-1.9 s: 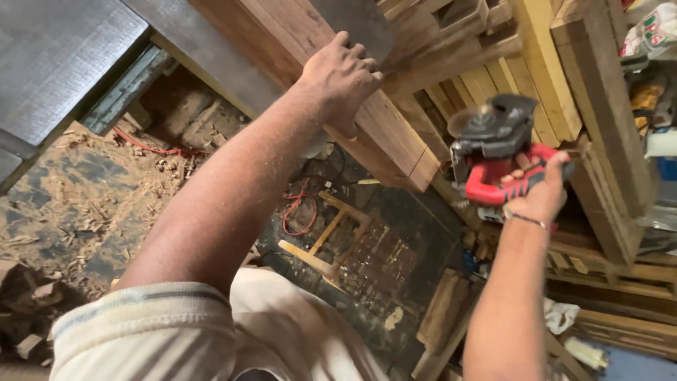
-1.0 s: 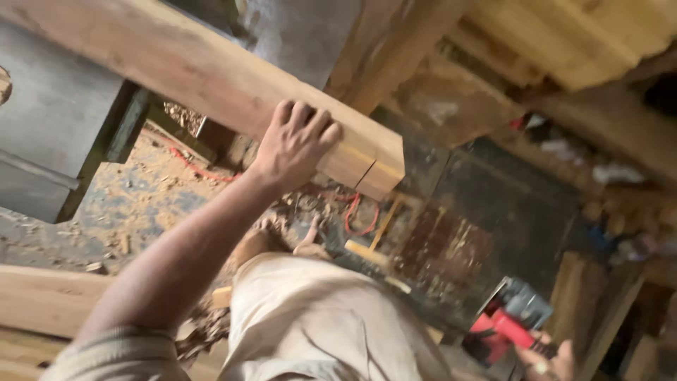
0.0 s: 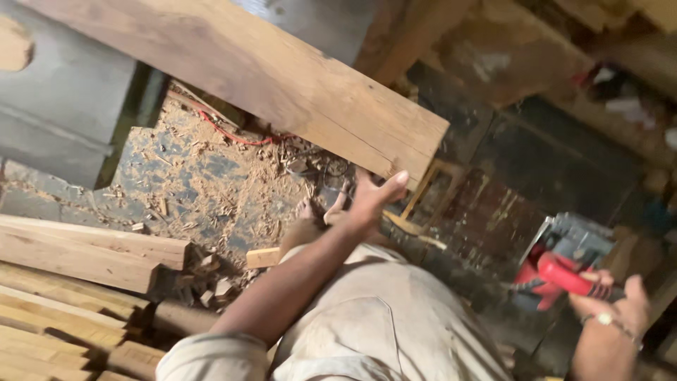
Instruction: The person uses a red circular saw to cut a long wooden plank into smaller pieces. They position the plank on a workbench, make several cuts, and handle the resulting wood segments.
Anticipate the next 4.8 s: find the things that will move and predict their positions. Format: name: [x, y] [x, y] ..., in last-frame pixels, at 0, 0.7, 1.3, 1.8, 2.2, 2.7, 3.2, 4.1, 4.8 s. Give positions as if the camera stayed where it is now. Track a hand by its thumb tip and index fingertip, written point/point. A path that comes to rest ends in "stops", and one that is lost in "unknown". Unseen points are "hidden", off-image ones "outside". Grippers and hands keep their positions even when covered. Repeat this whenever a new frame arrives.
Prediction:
red and grey circular saw: [561, 260] [525, 185] [333, 179] [308, 144] [300, 128] [301, 119] [307, 108] [324, 122] [322, 117]
long brown wooden plank: [243, 66] [229, 140] [246, 97] [266, 66] [257, 59] [246, 43] [251, 34] [226, 46] [239, 56]
left hand: [401, 179]/[376, 155] [290, 213]/[286, 184] [265, 152]/[268, 150] [268, 111]/[272, 114] [262, 109]/[266, 105] [260, 114]/[263, 109] [258, 117]/[263, 113] [263, 117]/[260, 121] [263, 119]/[260, 123]
right hand: [642, 273]/[614, 273] [611, 169]/[579, 178] [347, 167]/[349, 147] [310, 124]/[320, 120] [302, 104]/[314, 106] [309, 101]/[315, 96] [312, 80]/[319, 80] [334, 97]/[339, 92] [335, 100]/[339, 96]

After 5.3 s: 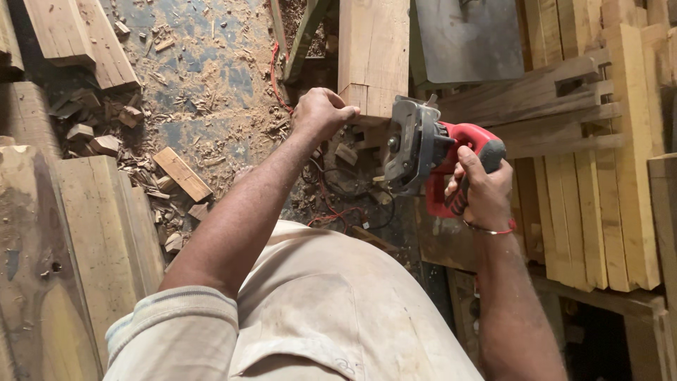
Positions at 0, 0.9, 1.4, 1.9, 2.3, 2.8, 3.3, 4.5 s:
red and grey circular saw: [434, 150] [439, 138] [464, 207] [485, 347] outside [459, 366] [445, 351] [430, 295]
long brown wooden plank: [374, 53] [383, 41] [371, 43] [376, 79] [429, 62] [427, 18] [438, 38] [506, 81]
left hand: [357, 114]/[343, 114] [362, 119]/[347, 115] [357, 128]/[324, 106] [393, 200]/[361, 180] [467, 214]/[428, 203] [455, 215]/[423, 190] [382, 215]/[426, 188] [452, 181]/[482, 130]
right hand: [463, 148]/[459, 150] [470, 127]/[468, 132] [518, 217]/[499, 212] [531, 369]/[516, 369] outside outside [476, 376]/[469, 380] [461, 317]/[443, 303]

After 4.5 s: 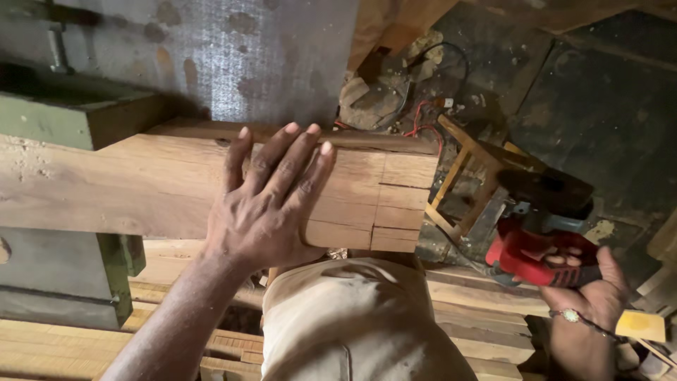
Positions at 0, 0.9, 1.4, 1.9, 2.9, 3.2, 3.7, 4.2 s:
red and grey circular saw: [542, 231] [562, 286] [603, 256] [626, 236] outside outside [434, 367] [434, 360]
long brown wooden plank: [201, 185] [5, 210] outside outside [27, 209] [59, 187] [71, 181] [85, 178]
left hand: [344, 251]/[328, 140] [309, 257]/[336, 122] [286, 230]/[320, 284] [322, 232]/[325, 270] [241, 225]/[181, 150] [243, 204]/[179, 127] [243, 204]/[168, 114] [246, 199]/[167, 108]
right hand: [609, 246]/[573, 229] [632, 284]/[609, 290] [663, 232]/[637, 242] outside outside outside outside outside/[513, 378]

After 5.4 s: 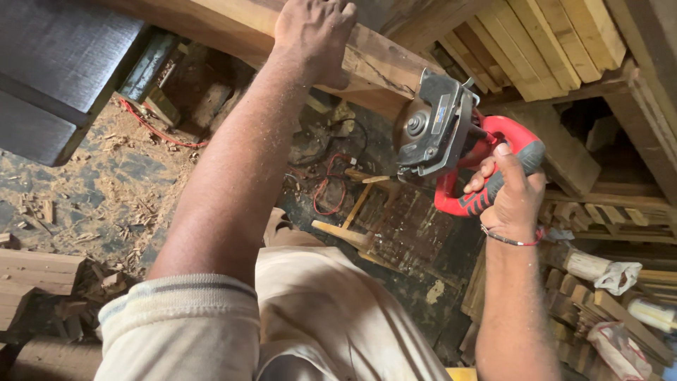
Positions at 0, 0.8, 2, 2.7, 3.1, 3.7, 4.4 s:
red and grey circular saw: [460, 138] [461, 133] [461, 121] [454, 118] [455, 113] [456, 109] [457, 104]
long brown wooden plank: [254, 30] [253, 32] [263, 40] [260, 41] [260, 44] stops
left hand: [339, 82]/[346, 8] [337, 82]/[342, 9] [333, 83]/[337, 14] [328, 86]/[330, 11] [327, 88]/[329, 14] stops
right hand: [502, 148]/[498, 133] [503, 142]/[500, 127] [506, 130]/[499, 125] [502, 126]/[497, 123] [504, 123]/[500, 121] [508, 117]/[503, 119] [510, 111]/[503, 115]

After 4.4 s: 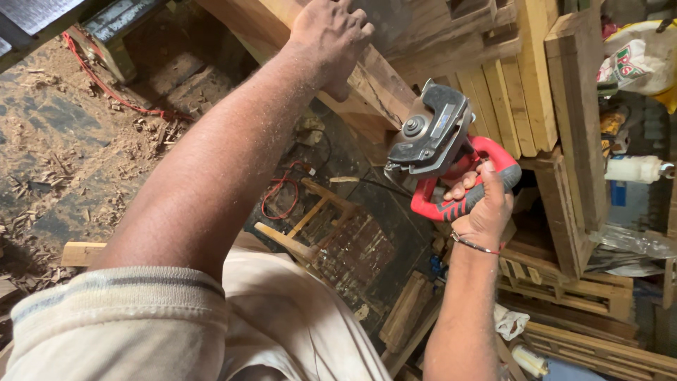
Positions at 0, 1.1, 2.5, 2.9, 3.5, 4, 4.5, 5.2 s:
red and grey circular saw: [446, 146] [464, 108] [417, 308] [419, 299] [481, 231] [463, 169] [453, 159] [458, 136]
long brown wooden plank: [281, 29] [284, 33] [306, 8] [314, 3] outside outside outside outside
left hand: [331, 92]/[357, 25] [328, 91]/[348, 32] [330, 56]/[348, 23] [334, 54]/[352, 19] [341, 77]/[381, 28] [348, 63]/[378, 10] [345, 61]/[377, 5] [343, 58]/outside
right hand: [490, 166]/[482, 168] [512, 117]/[501, 127] [452, 328]/[443, 327] [457, 318]/[448, 317] [525, 261]/[508, 251] [504, 187]/[498, 179] [494, 177]/[487, 169] [501, 154]/[493, 151]

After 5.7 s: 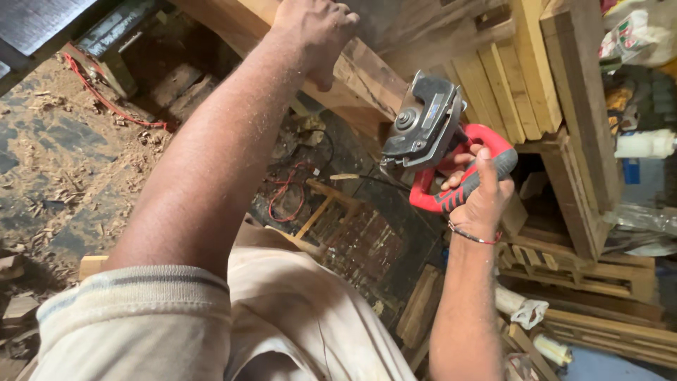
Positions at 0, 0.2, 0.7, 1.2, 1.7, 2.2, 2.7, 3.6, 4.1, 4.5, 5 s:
red and grey circular saw: [440, 138] [444, 131] [455, 100] [502, 133] [510, 253] [485, 251] [481, 231] [376, 173] [348, 166] [340, 166] [338, 163]
long brown wooden plank: [264, 23] [267, 22] [266, 24] [230, 1] [272, 55] outside [196, 73] [238, 80] [253, 88] [252, 89] [250, 83]
left hand: [316, 81]/[348, 25] [315, 82]/[346, 26] [314, 92]/[337, 33] [313, 84]/[336, 41] [325, 129]/[337, 123] [346, 168]/[304, 140] [326, 183]/[316, 184] [246, 149]/[230, 143] [246, 139]/[231, 134] stops
right hand: [485, 151]/[477, 149] [489, 146]/[480, 140] [504, 107]/[493, 109] [561, 143]/[541, 142] [553, 284]/[538, 282] [524, 273]/[511, 271] [517, 226]/[504, 228] [415, 171]/[405, 165] [371, 163]/[370, 158] [365, 163]/[362, 151] [364, 160]/[365, 155]

